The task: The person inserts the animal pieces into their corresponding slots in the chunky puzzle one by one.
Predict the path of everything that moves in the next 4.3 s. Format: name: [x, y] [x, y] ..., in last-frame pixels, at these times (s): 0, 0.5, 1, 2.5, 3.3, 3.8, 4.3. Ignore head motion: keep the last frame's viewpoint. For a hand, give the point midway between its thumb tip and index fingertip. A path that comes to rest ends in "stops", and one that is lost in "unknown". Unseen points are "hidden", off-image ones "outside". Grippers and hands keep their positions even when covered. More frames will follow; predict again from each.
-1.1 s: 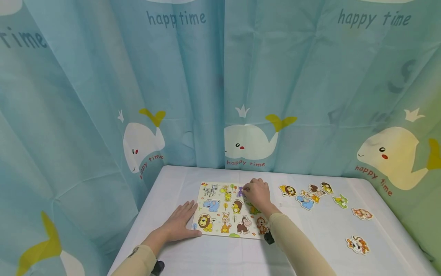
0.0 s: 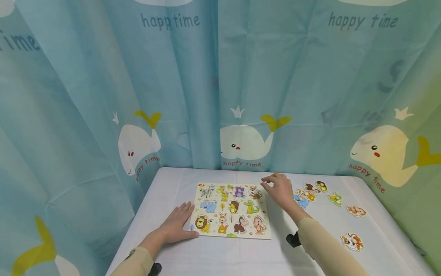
orange and white tiger puzzle piece: [352, 242] [352, 242] [352, 242] [352, 242] [350, 241] [348, 239] [343, 231]
right hand: [262, 183] [271, 187] [290, 194] [355, 238] [353, 242] [352, 240] [346, 233]

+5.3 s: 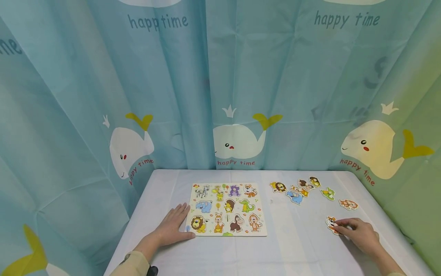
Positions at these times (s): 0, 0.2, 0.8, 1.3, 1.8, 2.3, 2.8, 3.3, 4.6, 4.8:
orange and white tiger puzzle piece: [333, 225] [333, 225] [334, 225] [333, 224] [313, 210] [288, 199] [272, 194] [264, 191] [251, 191] [250, 191]
right hand: [335, 226] [336, 226] [336, 226] [336, 223] [315, 211] [290, 200] [273, 195] [265, 192] [252, 191] [251, 191]

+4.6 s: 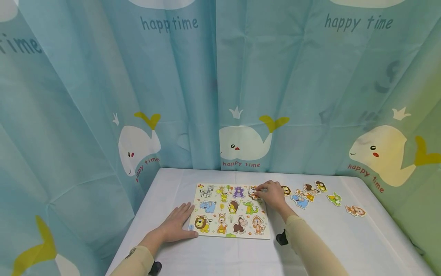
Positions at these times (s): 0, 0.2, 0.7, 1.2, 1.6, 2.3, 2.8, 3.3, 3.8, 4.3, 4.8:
right hand: [256, 193] [256, 193] [255, 193] [254, 194] [254, 194] [254, 195] [257, 192] [265, 194] [286, 196] [302, 199] [303, 201]

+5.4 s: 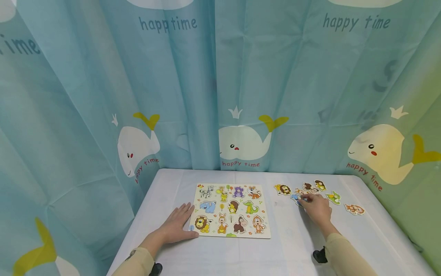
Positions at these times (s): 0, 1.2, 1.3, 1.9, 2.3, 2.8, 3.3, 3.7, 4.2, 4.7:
blue elephant puzzle piece: [298, 199] [298, 199] [298, 199] [298, 198] [296, 196] [287, 193] [270, 194] [255, 194] [238, 195] [226, 200]
right hand: [301, 201] [301, 202] [301, 202] [301, 201] [300, 199] [290, 196] [272, 194] [257, 194] [239, 196] [227, 201]

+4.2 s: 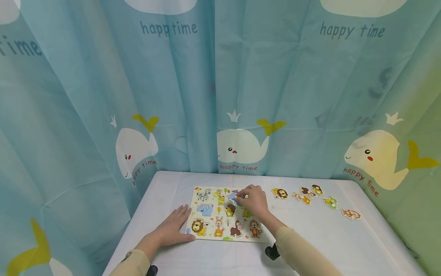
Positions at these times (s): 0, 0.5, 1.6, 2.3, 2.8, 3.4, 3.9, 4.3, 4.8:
blue elephant puzzle piece: [235, 198] [224, 203] [205, 208] stops
right hand: [236, 199] [224, 204] [208, 207] [203, 209] [203, 210] [203, 210] [203, 210] [204, 209] [211, 201]

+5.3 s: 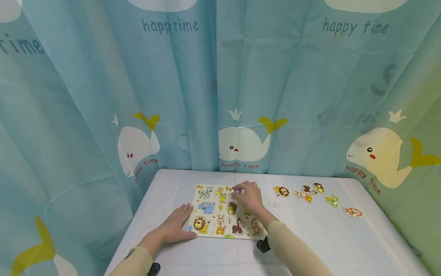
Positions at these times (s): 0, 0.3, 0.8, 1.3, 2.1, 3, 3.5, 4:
right hand: [232, 192] [245, 192] [264, 193] [281, 193] [314, 193] [321, 193] [324, 191] [324, 189]

